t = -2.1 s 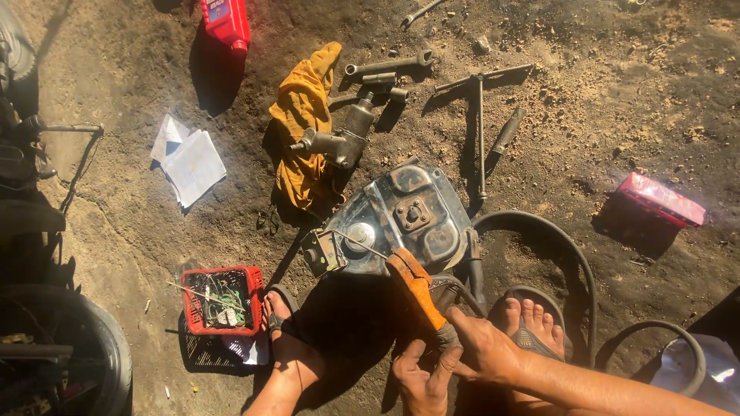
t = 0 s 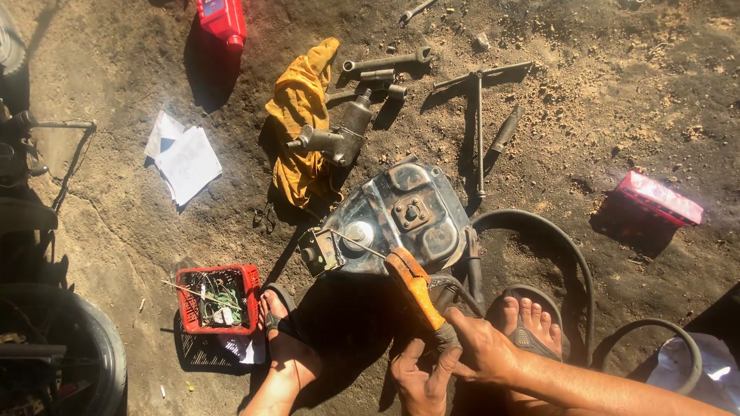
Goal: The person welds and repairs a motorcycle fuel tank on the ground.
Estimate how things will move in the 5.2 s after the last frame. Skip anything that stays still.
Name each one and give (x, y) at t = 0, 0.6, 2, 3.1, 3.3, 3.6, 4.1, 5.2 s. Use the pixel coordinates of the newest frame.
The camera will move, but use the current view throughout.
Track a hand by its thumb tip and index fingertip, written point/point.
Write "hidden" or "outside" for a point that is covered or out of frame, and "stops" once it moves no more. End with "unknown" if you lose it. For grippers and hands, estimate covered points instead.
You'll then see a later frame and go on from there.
orange welding electrode holder: (417, 290) (435, 289) (416, 294) stops
left hand: (347, 396)/(346, 393) (430, 386)/(424, 390) (453, 351)/(442, 349) (453, 354)/(448, 354) (454, 352)/(446, 350) (452, 350)/(443, 347) (452, 349)/(443, 344) (453, 353)/(443, 351)
right hand: (445, 355)/(445, 312) (452, 351)/(459, 305) (446, 356)/(445, 316) (446, 355)/(446, 315) (445, 356)/(447, 320) stops

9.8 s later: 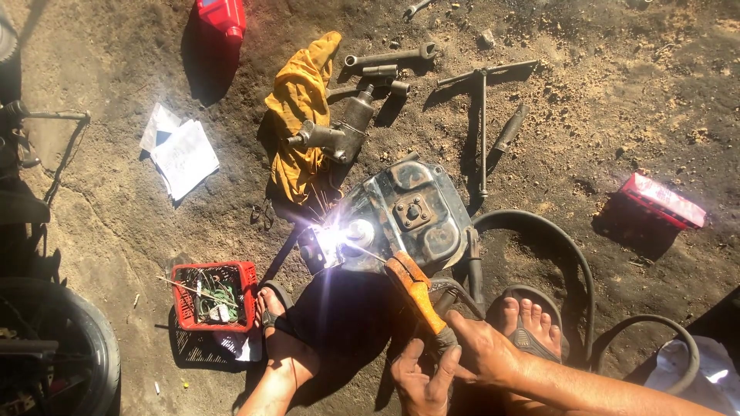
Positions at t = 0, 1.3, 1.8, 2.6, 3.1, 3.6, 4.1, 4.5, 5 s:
left hand: (455, 351)/(446, 338) (456, 355)/(452, 344) (457, 352)/(446, 356) (455, 356)/(450, 345) (457, 353)/(443, 351) (454, 355)/(455, 351) (454, 353)/(441, 324) (455, 353)/(451, 359) (454, 353)/(445, 349)

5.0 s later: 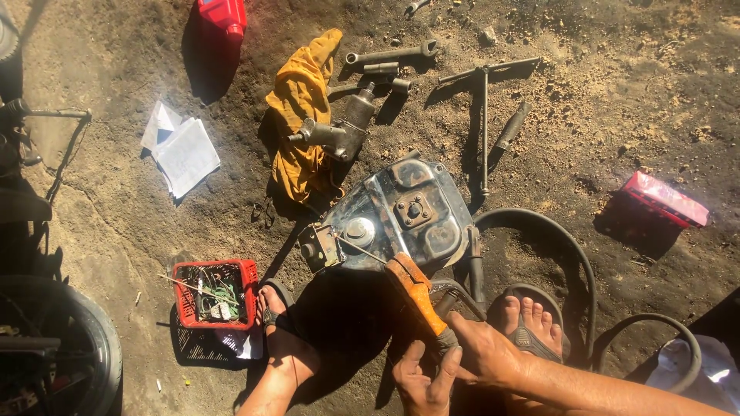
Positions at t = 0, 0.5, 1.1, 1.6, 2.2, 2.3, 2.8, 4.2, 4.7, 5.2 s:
left hand: (454, 353)/(446, 348) (454, 351)/(439, 324) (454, 352)/(442, 342) (453, 355)/(446, 343) (455, 358)/(450, 357) (452, 363)/(450, 357) (449, 363)/(451, 357) (453, 353)/(445, 344) (456, 355)/(446, 339) (454, 357)/(450, 354)

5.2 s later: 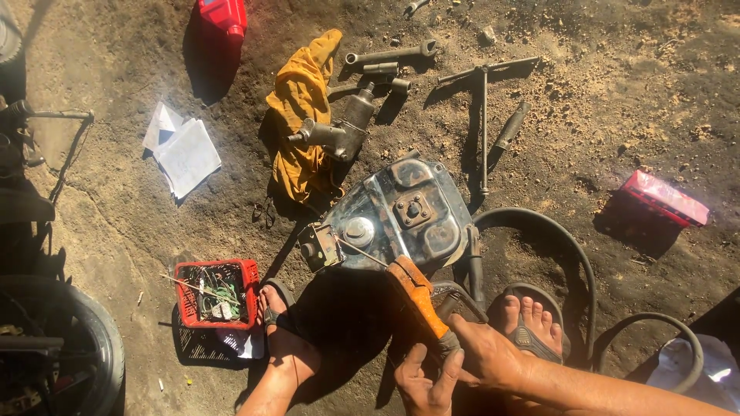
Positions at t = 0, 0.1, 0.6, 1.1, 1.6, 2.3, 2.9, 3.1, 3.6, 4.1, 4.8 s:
left hand: (456, 359)/(452, 356) (456, 357)/(452, 359) (454, 353)/(440, 325) (457, 357)/(453, 348) (455, 355)/(447, 345) (457, 363)/(453, 358) (455, 360)/(450, 353) (456, 357)/(450, 352) (460, 363)/(454, 354) (454, 356)/(447, 348) (454, 356)/(447, 347)

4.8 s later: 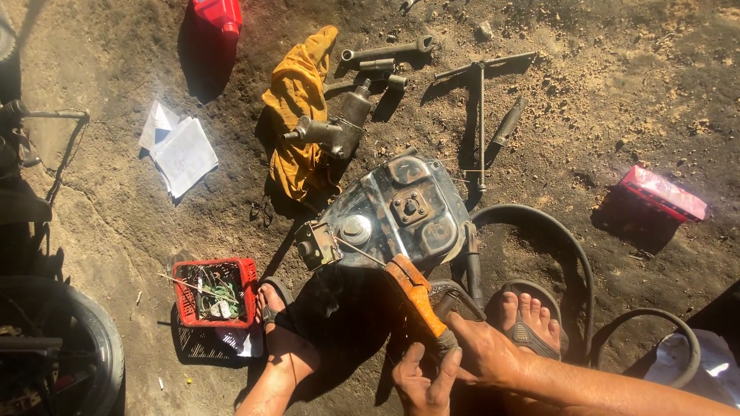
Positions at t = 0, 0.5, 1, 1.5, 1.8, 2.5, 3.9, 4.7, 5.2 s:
left hand: (453, 354)/(447, 345) (452, 356)/(449, 353) (453, 352)/(438, 321) (454, 358)/(454, 353) (455, 358)/(453, 350) (452, 352)/(442, 326) (452, 352)/(447, 348) (454, 362)/(450, 357) (452, 357)/(447, 350)

